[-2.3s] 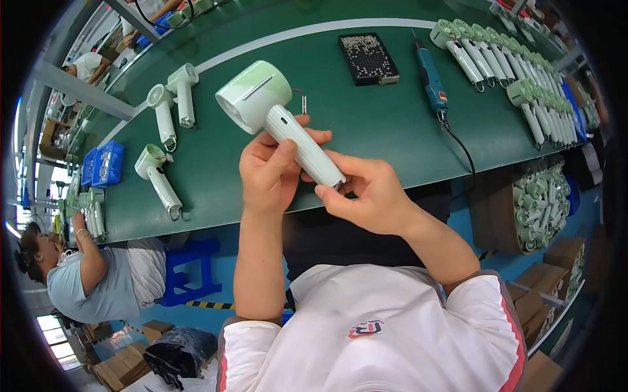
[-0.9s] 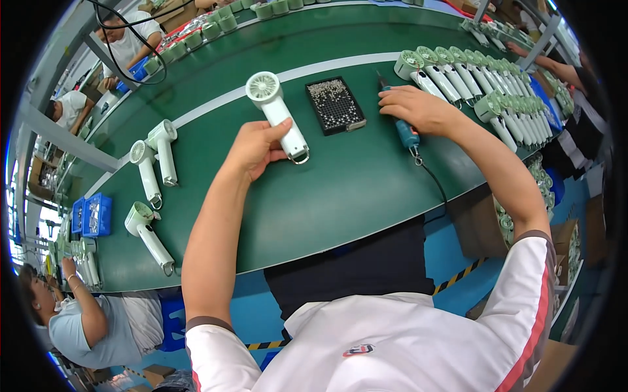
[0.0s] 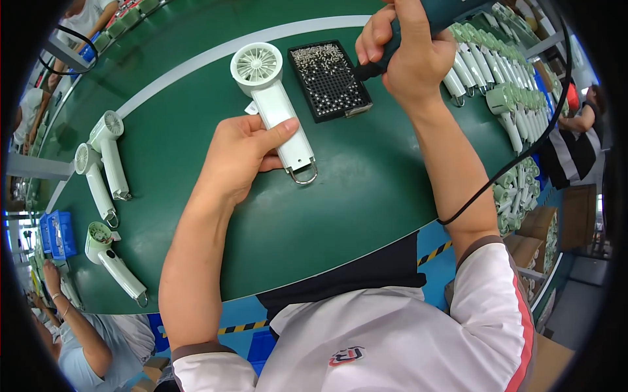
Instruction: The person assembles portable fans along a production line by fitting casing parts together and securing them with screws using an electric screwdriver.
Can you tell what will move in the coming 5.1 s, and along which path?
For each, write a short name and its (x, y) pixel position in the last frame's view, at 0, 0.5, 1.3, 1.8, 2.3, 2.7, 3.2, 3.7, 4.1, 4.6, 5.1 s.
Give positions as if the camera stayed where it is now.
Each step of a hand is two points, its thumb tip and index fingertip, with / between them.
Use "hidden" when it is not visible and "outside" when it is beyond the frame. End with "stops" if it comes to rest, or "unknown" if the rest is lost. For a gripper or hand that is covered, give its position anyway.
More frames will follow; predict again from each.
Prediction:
pale green handheld fan: (276, 106) (275, 107) (276, 107) (279, 107) (280, 107) (279, 106) (280, 107) (283, 102) (273, 96) (257, 133) (281, 178)
teal electric screwdriver: (417, 24) (412, 32) (409, 24) (459, 93) (434, 100) (433, 96) (433, 104) (414, 97) (528, 195) (413, 115) (432, 152)
left hand: (297, 120)/(293, 129) (296, 121)/(291, 130) (299, 119)/(293, 127) (302, 120)/(298, 125) (304, 120)/(298, 129) (306, 118)/(301, 129) (306, 119)/(299, 131) (307, 119)/(301, 127) (297, 126)/(266, 128) (257, 169)/(232, 151) (293, 205)/(263, 199)
right hand: outside outside/(369, 3) outside/(364, 6) (490, 76)/(372, 35) (404, 103)/(316, 61) (430, 88)/(331, 55) (381, 113)/(326, 98) (327, 113)/(317, 111) (497, 215)/(519, 89) (415, 107)/(396, 92) (396, 95)/(371, 65)

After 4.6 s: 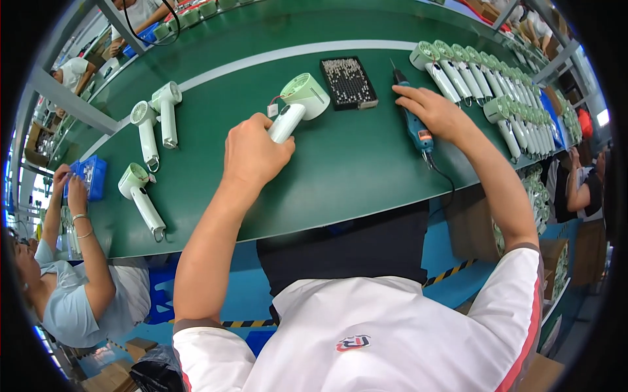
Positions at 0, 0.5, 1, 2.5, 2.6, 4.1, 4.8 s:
pale green handheld fan: (290, 116) (303, 150) (333, 158) (339, 168) (339, 167) (346, 170) (345, 170)
teal electric screwdriver: (414, 118) (420, 133) (420, 133) (418, 126) (417, 124) (385, 36) (374, 33)
left hand: (287, 141)/(269, 127) (310, 173)/(287, 167) (353, 177)/(320, 183) (328, 160)/(346, 109) (328, 160)/(345, 112) (332, 161)/(348, 118) (331, 160)/(348, 118)
right hand: (418, 114)/(402, 100) (395, 95)/(376, 72) (348, 141)/(322, 109) (422, 113)/(402, 100) (420, 113)/(400, 100) (370, 21)/(363, 25) (354, 27)/(352, 28)

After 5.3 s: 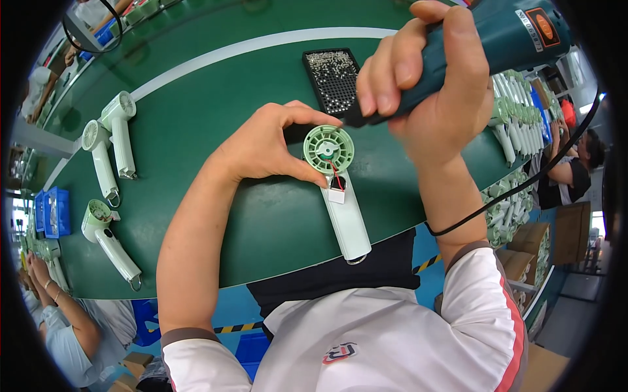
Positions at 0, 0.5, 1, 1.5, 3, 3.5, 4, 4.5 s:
teal electric screwdriver: (461, 57) (439, 68) (374, 69) (484, 46) (428, 28) (455, 64) (460, 66) (484, 88)
left hand: (323, 185)/(340, 127) (321, 188)/(332, 133) (322, 183)/(328, 138) (322, 182)/(338, 130) (323, 185)/(339, 128) (323, 184)/(337, 127) (323, 184)/(337, 126) (326, 189)/(340, 121)
right hand: (442, 9)/(404, 3) (404, 49)/(350, 38) (299, 103)/(295, 103) (441, 10)/(417, 10) (404, 3)/(388, 10) (404, 22)/(377, 20) (414, 30)/(382, 18) (491, 72)/(429, 26)

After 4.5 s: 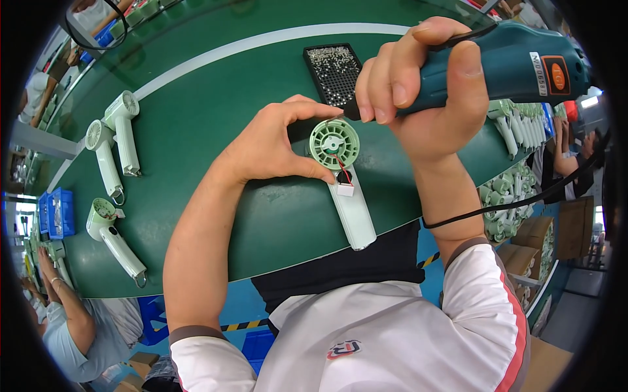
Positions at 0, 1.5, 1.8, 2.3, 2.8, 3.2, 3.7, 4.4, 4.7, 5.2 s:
teal electric screwdriver: (476, 73) (466, 61) (440, 52) (363, 31) (432, 26) (401, 27) (395, 27) (381, 21) (396, 22) (471, 65)
left hand: (329, 181)/(341, 115) (321, 170)/(335, 115) (324, 170)/(335, 115) (323, 169)/(330, 124) (324, 168)/(334, 118) (320, 167)/(333, 119) stops
right hand: (483, 59)/(419, 17) (403, 26)/(375, 18) (376, 30)/(358, 24) (305, 38)/(304, 51) outside/(390, 1) (379, 1)/(365, 10) (370, 3)/(357, 12) (350, 7)/(342, 17) outside/(358, 6) (458, 24)/(415, 21)

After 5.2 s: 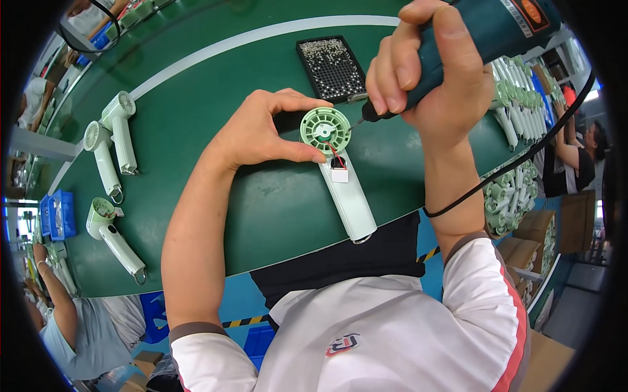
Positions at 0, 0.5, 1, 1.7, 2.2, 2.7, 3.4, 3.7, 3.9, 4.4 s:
pale green handheld fan: (341, 175) (340, 175) (338, 176) (344, 167) (351, 140) (347, 134) (484, 118) (490, 111) (490, 113) (491, 119)
teal electric screwdriver: (461, 47) (427, 45) (388, 49) (430, 91) (396, 100) (411, 106) stops
pale green handheld fan: (122, 132) (122, 132) (122, 132) (122, 132) (122, 132) (122, 132) (122, 132) (122, 132) (122, 132) (158, 98)
left hand: (312, 160)/(328, 109) (315, 160)/(329, 110) (310, 164)/(327, 115) (320, 147)/(323, 104) (322, 116)/(306, 101) (311, 114)/(292, 90) (342, 144)/(344, 111) (326, 131)/(319, 111) (172, 104)/(159, 113) (170, 102)/(160, 114)
right hand: (445, 7)/(401, 6) (373, 30)/(353, 45) (330, 74)/(332, 84) (414, 82)/(414, 62) (409, 95)/(379, 76) (371, 163)/(373, 117) (482, 131)/(493, 120) (487, 114)/(498, 108) (462, 111)/(470, 96) (235, 189)/(236, 151)

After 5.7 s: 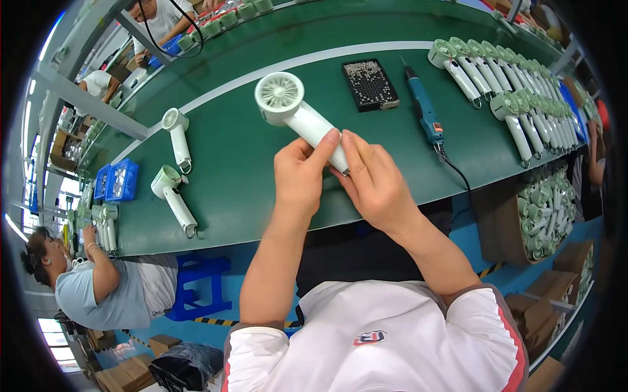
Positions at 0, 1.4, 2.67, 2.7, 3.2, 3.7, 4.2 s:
teal electric screwdriver: (424, 106) (482, 47) (402, 50) (402, 50) (401, 42) (409, 33) (381, 50)
pale green handheld fan: (306, 122) (333, 92) hidden hidden (332, 97) stops
left hand: (332, 133)/(337, 140) (344, 103)/(346, 111) unknown
right hand: (343, 169)/(347, 134) (467, 50)/(461, 29) (399, 10)/(394, 26) (399, 10)/(394, 26) (385, 16)/(384, 32) (401, 11)/(394, 25) (403, 45)/(365, 48)

